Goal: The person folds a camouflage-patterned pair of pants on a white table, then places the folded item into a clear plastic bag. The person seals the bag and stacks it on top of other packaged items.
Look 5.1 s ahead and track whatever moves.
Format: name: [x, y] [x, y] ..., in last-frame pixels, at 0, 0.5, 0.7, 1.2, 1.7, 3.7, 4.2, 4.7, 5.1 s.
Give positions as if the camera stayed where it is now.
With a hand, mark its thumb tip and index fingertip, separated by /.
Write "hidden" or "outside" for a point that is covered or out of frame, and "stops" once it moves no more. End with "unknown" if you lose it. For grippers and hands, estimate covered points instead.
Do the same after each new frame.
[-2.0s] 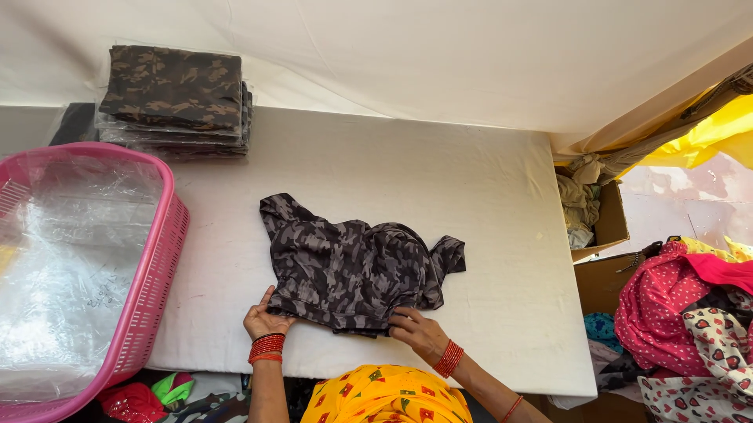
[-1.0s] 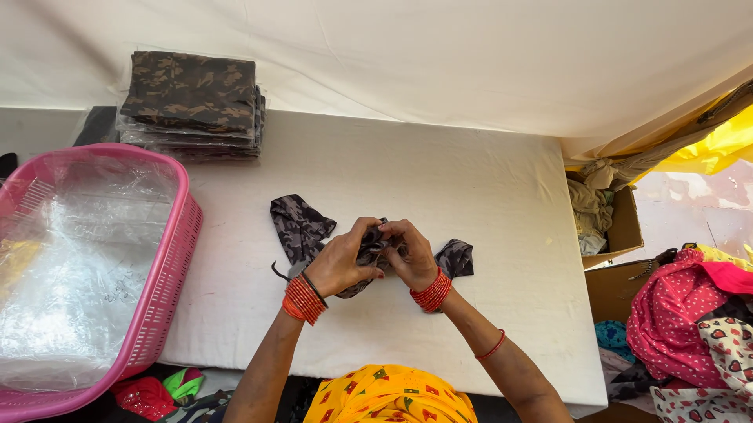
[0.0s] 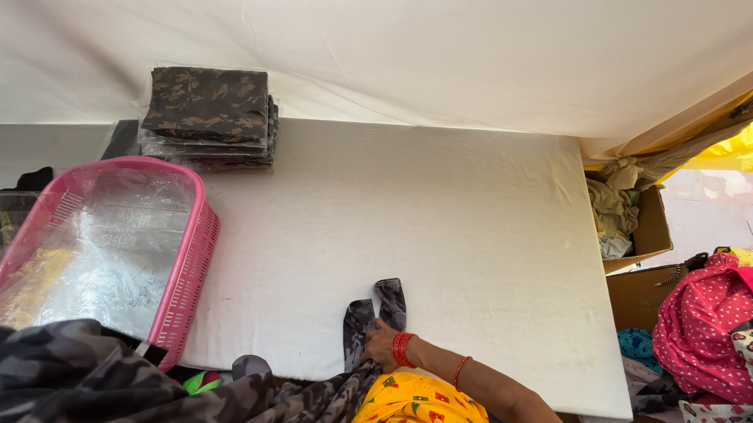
grey camouflage pants: [253, 390] [298, 227] [334, 239] [327, 265] [312, 306] [238, 243] [231, 227] [325, 229] [372, 176]
left hand: [92, 414]/[88, 412] [129, 201]/[125, 217] [216, 175]/[203, 191] [308, 259]/[288, 261] [258, 370]/[258, 368] unknown
right hand: [384, 366]/[365, 360] [499, 266]/[502, 256] [457, 324]/[448, 294] [308, 303]/[336, 240] [328, 269]/[324, 238] [393, 367]/[390, 361] [399, 354]/[401, 346] [552, 294]/[562, 296] [601, 211]/[604, 211]

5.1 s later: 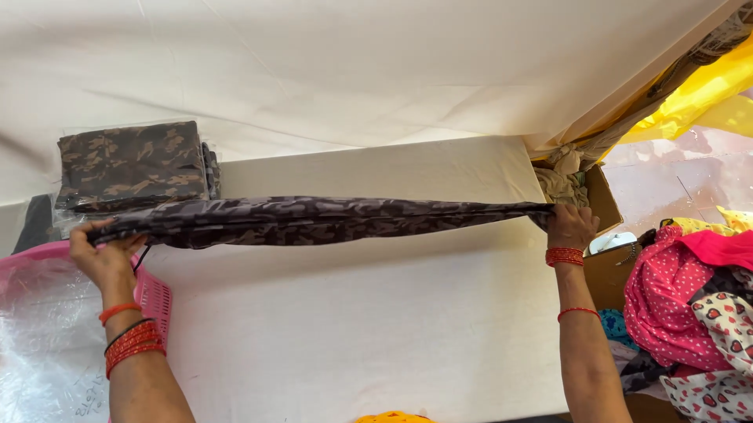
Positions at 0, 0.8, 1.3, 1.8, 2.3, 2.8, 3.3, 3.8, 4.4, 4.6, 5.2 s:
grey camouflage pants: [318, 221] [356, 280] [371, 316] [374, 315] [371, 313] [369, 310] [368, 314] [365, 315] [369, 310] [371, 314] [351, 297]
left hand: [118, 234]/[106, 219] [222, 344]/[213, 353] [205, 372]/[177, 385] [295, 292]/[305, 275] [301, 281]/[297, 281] [299, 282]/[300, 278] [303, 286]/[299, 283] [294, 283]/[294, 280] [298, 287]/[302, 276] [317, 289]/[322, 267] [312, 359]/[286, 343]
right hand: [552, 212]/[555, 212] [540, 252]/[550, 268] [553, 285]/[571, 280] [509, 257]/[502, 245] [521, 252]/[520, 251] [517, 258]/[509, 250] [517, 265]/[517, 255] [526, 251]/[524, 248] [541, 262]/[546, 258] [539, 255]/[547, 254] [458, 123]/[459, 114]

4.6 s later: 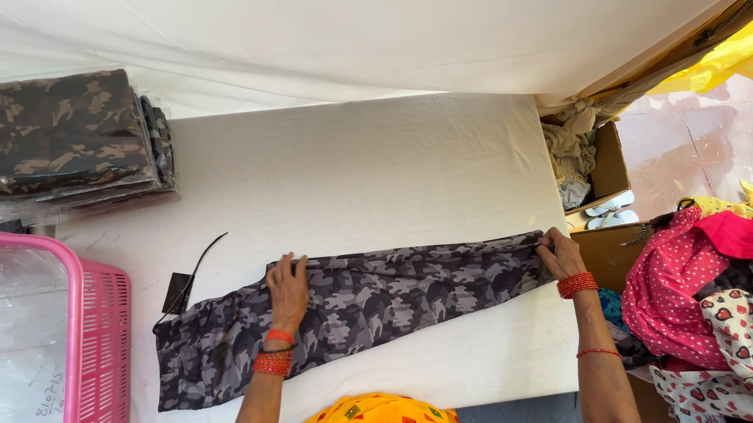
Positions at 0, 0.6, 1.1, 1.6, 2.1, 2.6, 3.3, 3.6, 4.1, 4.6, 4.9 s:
grey camouflage pants: [356, 303] [332, 299] [327, 308] [318, 299] [315, 319] [324, 320] [332, 313] stops
left hand: [297, 280]/[303, 257] [293, 352]/[265, 337] [167, 285]/[161, 284] [216, 351]/[176, 363] [164, 400]/[147, 395] [202, 391]/[163, 395] [333, 358]/[295, 314] [332, 359]/[295, 312] [330, 360]/[292, 313] [332, 361]/[294, 313] [339, 352]/[308, 316]
right hand: [538, 247]/[547, 245] [459, 101]/[462, 87] [507, 243]/[528, 224] [527, 260]/[554, 257] [545, 273]/[553, 275] [530, 279]/[550, 271] [517, 262]/[533, 241] [516, 271]/[531, 261] [526, 265]/[537, 250] [527, 281]/[552, 264] [427, 319]/[444, 289]

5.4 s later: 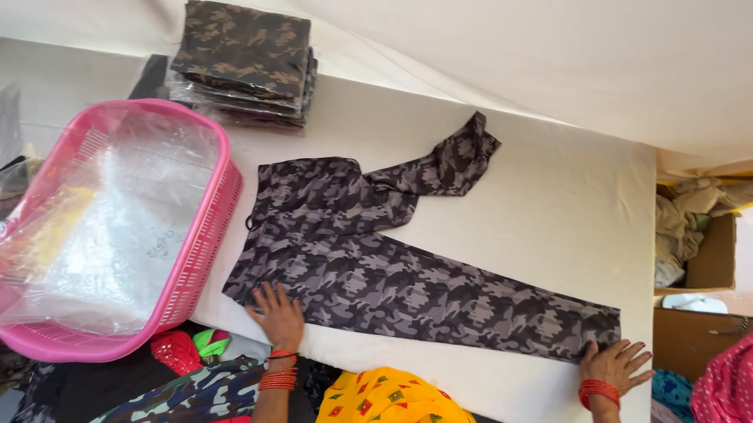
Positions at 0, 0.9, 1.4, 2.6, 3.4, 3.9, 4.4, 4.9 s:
grey camouflage pants: [382, 276] [382, 276] [382, 276] [382, 276] [365, 242] [374, 252] [396, 266] [397, 282]
left hand: [299, 298]/[279, 281] [304, 259]/[286, 242] [378, 260]/[381, 241] [267, 268]/[244, 251] [300, 197]/[319, 150] [297, 199]/[288, 189] [249, 280]/[253, 270] [227, 277]/[231, 276]
right hand: [585, 337]/[622, 332] [556, 319]/[604, 324] [484, 295]/[496, 270] [616, 319]/[658, 320] [461, 144]/[446, 140] [529, 147]/[527, 139] [597, 306]/[599, 302] [624, 329]/[612, 321]

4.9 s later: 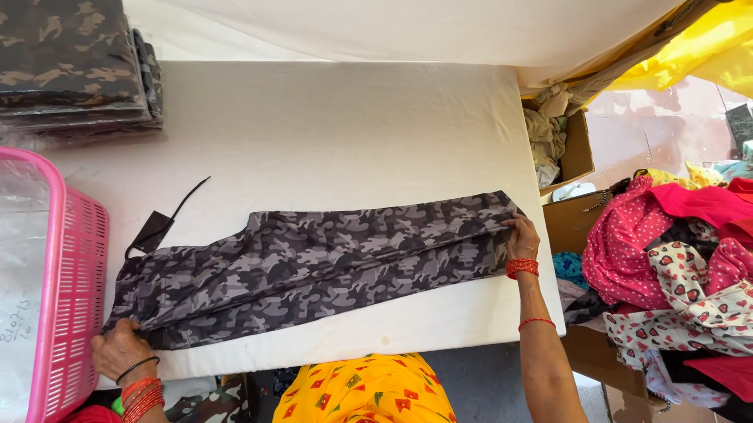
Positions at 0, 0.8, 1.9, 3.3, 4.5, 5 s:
left hand: [131, 333]/[136, 331] [147, 351]/[149, 341] [285, 232]/[285, 210] [316, 260]/[295, 234] [187, 297]/[153, 289] [153, 315]/[110, 319]
right hand: [518, 228]/[508, 224] [518, 271]/[511, 266] [501, 225]/[515, 207] [445, 240]/[465, 216] [479, 236]/[505, 224] [502, 251]/[529, 243]

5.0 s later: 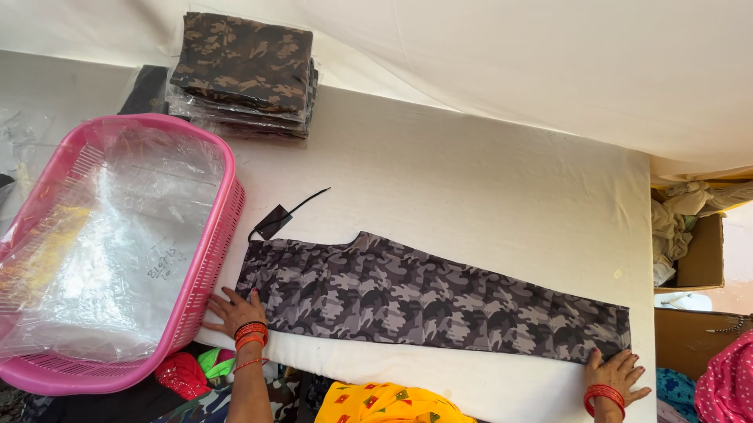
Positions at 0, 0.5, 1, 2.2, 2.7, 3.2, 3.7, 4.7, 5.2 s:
left hand: [258, 289]/[228, 281] [344, 234]/[351, 225] [326, 247]/[328, 243] [365, 243]/[361, 231] [357, 252]/[361, 248] [364, 270]/[363, 265] [373, 272]/[389, 253] [392, 283]/[394, 256] [398, 285]/[381, 253]
right hand: [596, 345]/[633, 348] [503, 357]/[520, 335] [499, 358]/[515, 337] [500, 358]/[515, 336] [500, 359]/[515, 338] [500, 358]/[515, 337] [429, 311]/[444, 284] [621, 326]/[646, 318] [604, 328]/[633, 324]

